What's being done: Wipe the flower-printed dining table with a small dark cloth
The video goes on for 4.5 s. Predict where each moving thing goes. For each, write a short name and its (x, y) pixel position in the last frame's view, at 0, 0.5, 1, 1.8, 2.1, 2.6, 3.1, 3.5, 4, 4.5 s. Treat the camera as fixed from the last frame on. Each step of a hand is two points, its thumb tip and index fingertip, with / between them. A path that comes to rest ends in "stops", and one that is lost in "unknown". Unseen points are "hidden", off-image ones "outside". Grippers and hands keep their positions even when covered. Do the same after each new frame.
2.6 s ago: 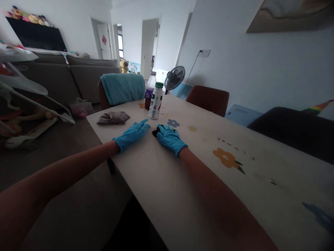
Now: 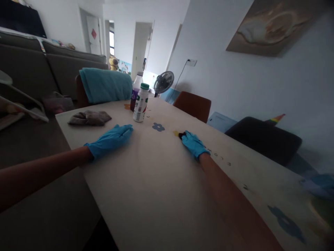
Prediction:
small dark cloth: (182, 135) (179, 123) (151, 122) (154, 187) (207, 217) (269, 211) (277, 223) (277, 206) (197, 147) (202, 142)
left hand: (129, 132)/(130, 127) (130, 133)/(132, 128) (129, 131)/(133, 127) (128, 129)/(131, 127) (128, 130)/(129, 126) (133, 131)/(136, 123) outside/(310, 207) outside/(295, 202) (209, 139)/(210, 134) (219, 126)/(214, 140)
right hand: (182, 135)/(184, 132) (179, 123)/(182, 123) (152, 122)/(153, 119) (157, 189)/(148, 172) (211, 221)/(197, 201) (278, 203)/(270, 191) (261, 213)/(244, 189) (324, 213)/(242, 171) outside/(279, 230) outside/(274, 230)

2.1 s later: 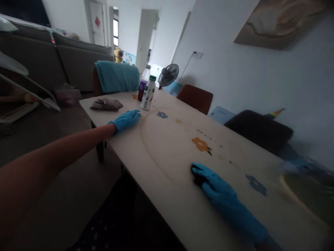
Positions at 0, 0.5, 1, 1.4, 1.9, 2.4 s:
small dark cloth: (198, 178) (245, 175) (243, 173) (245, 164) (195, 130) (200, 127)
left hand: (138, 115)/(138, 113) (143, 115)/(144, 110) (257, 194)/(266, 162) (273, 180)/(259, 162) (205, 123)/(206, 120) (214, 113)/(209, 126)
right hand: (200, 181)/(191, 169) (252, 169)/(248, 162) (233, 166)/(226, 157) (272, 163)/(226, 144) (267, 190)/(246, 181) (275, 198)/(243, 183)

